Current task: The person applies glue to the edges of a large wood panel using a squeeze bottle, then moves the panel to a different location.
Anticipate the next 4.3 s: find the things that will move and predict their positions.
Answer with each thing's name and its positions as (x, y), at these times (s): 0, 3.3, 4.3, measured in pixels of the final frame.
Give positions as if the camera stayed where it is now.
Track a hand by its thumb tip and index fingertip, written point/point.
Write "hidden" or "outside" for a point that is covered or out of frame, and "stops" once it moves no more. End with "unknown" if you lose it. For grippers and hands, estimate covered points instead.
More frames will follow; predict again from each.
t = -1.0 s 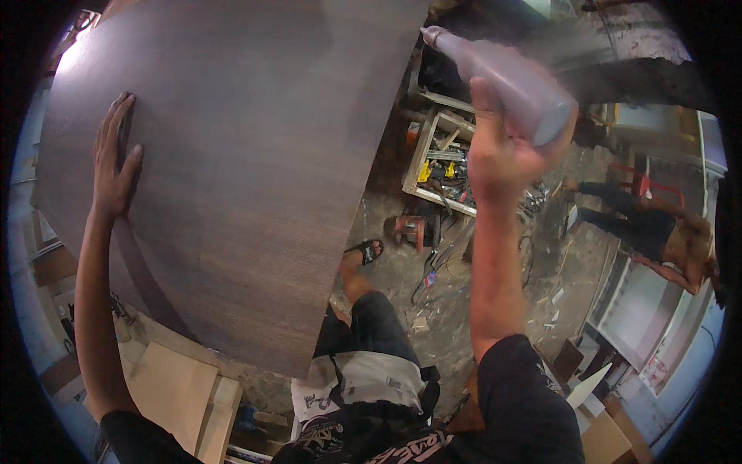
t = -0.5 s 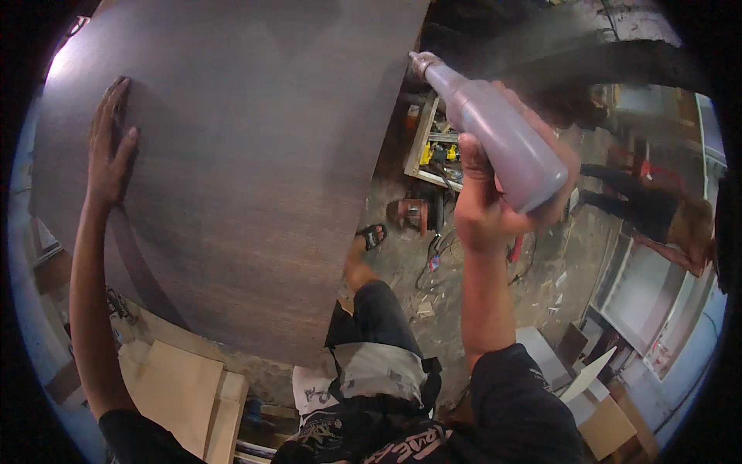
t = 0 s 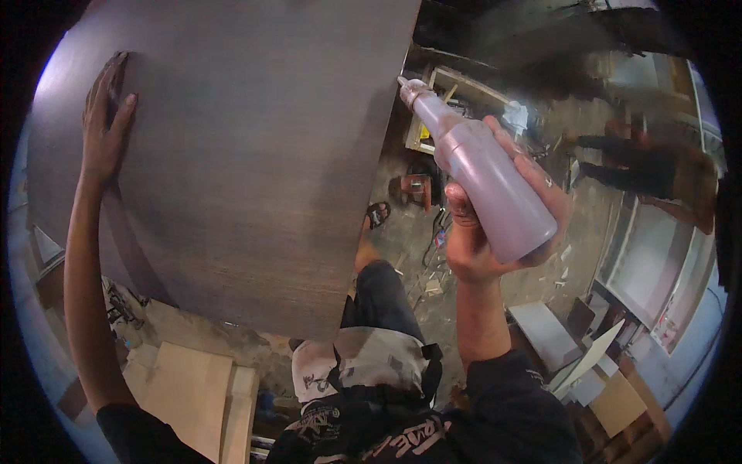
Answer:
translucent plastic glue squeeze bottle: (485, 176) (437, 302) (431, 390)
left hand: (128, 93)/(121, 57) (193, 18)/outside (186, 340)/(181, 333)
right hand: (444, 187)/(527, 158) (458, 320)/(454, 310) (459, 401)/(452, 390)

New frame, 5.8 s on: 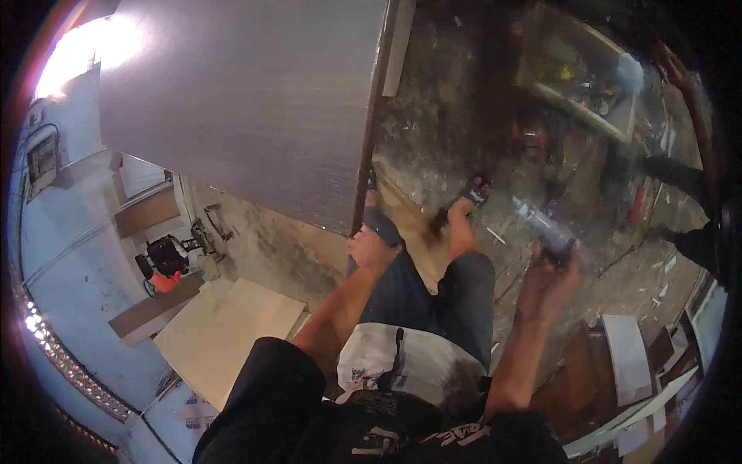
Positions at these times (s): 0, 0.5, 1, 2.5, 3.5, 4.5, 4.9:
translucent plastic glue squeeze bottle: (547, 229) (561, 262) (520, 280) (125, 200) (82, 112) (130, 147) hidden
left hand: (398, 247)/(360, 229) (400, 234)/(355, 214) (382, 216)/(346, 198) (212, 268)/(211, 265) (136, 106)/(139, 102) (154, 79)/(172, 58) (165, 73)/(178, 55)
right hand: (579, 246)/(567, 232) (584, 274)/(574, 259) (556, 283)/(542, 268) (120, 190)/(125, 191) (79, 112)/(84, 108) (125, 155)/(132, 156) unknown

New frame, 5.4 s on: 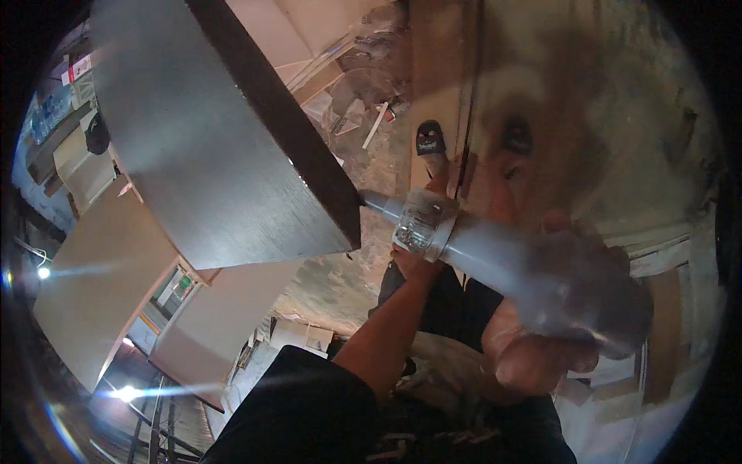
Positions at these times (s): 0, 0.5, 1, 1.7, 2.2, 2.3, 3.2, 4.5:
left hand: (446, 252)/(422, 230) (449, 248)/(407, 232) stops

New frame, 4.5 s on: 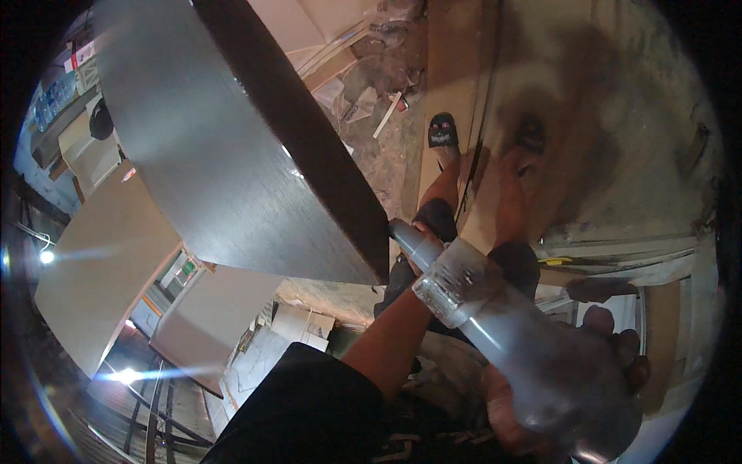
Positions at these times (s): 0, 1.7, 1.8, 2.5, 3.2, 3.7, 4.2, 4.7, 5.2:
left hand: (460, 244)/(417, 224) (460, 246)/(419, 226) (460, 246)/(419, 227) (460, 244)/(418, 225) (453, 245)/(415, 224) (460, 247)/(418, 226) (453, 245)/(414, 225) (455, 238)/(411, 221) (450, 216)/(418, 203)

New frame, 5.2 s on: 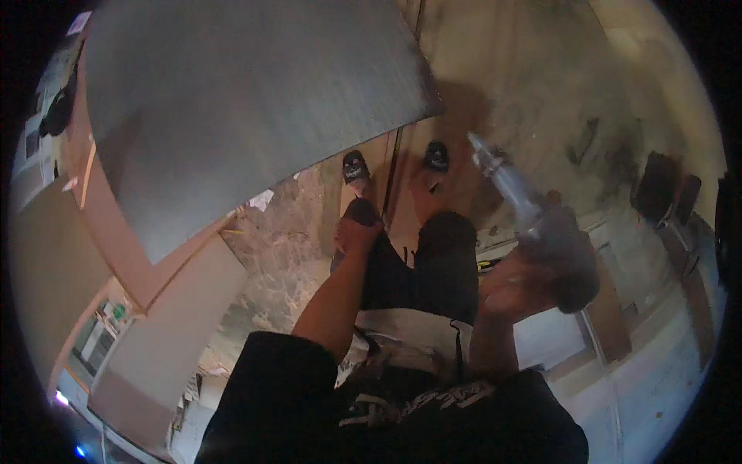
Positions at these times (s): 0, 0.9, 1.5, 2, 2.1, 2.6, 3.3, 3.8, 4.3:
translucent plastic glue squeeze bottle: (543, 226) (484, 263) (459, 261) (413, 250) (413, 259) (448, 256) (409, 254) (345, 258) (401, 251)
left hand: (380, 225)/(348, 222) (354, 234)/(330, 223) (333, 234)/(334, 224) outside outside outside outside outside outside
right hand: (539, 267)/(557, 248) (486, 308)/(514, 280) (462, 304)/(491, 272) (427, 287)/(461, 253) (429, 299)/(463, 264) (415, 319)/(455, 284) (373, 281)/(444, 253) (307, 254)/(370, 246) (397, 289)/(433, 281)

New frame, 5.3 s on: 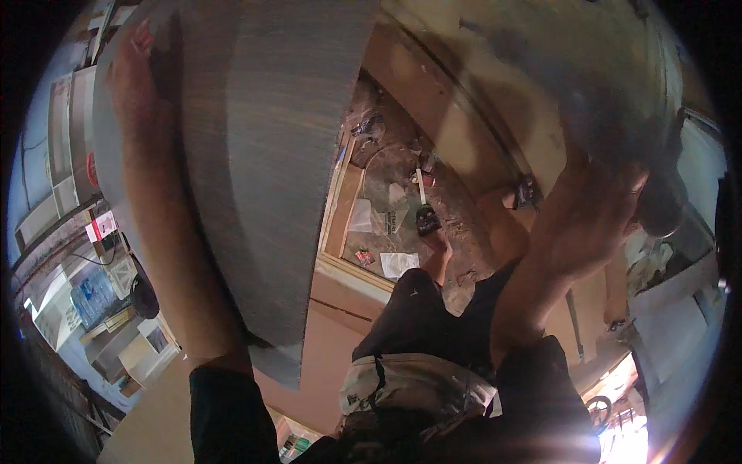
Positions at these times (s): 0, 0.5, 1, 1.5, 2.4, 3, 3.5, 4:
translucent plastic glue squeeze bottle: (591, 116) (627, 89) (611, 16) (618, 16) (528, 228) (444, 327) (394, 387) (378, 406)
left hand: (164, 34)/(154, 22) (146, 43)/(150, 39) (137, 37)/(146, 42) (171, 49)/(153, 41) (154, 64)/(160, 47) (193, 198)/(160, 158) (197, 188)/(162, 149) (195, 188)/(162, 147)
right hand: (639, 172)/(642, 125) (643, 169)/(676, 90) unknown

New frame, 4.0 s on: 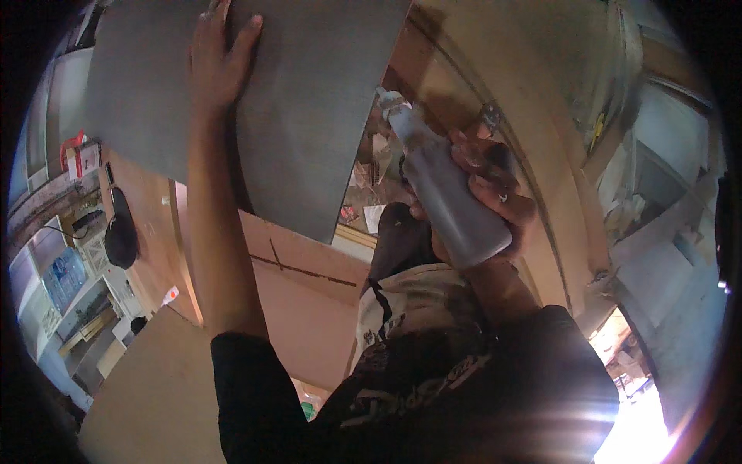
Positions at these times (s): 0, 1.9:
translucent plastic glue squeeze bottle: (446, 186) (417, 300)
right hand: (403, 205)/(447, 170) (412, 319)/(401, 297)

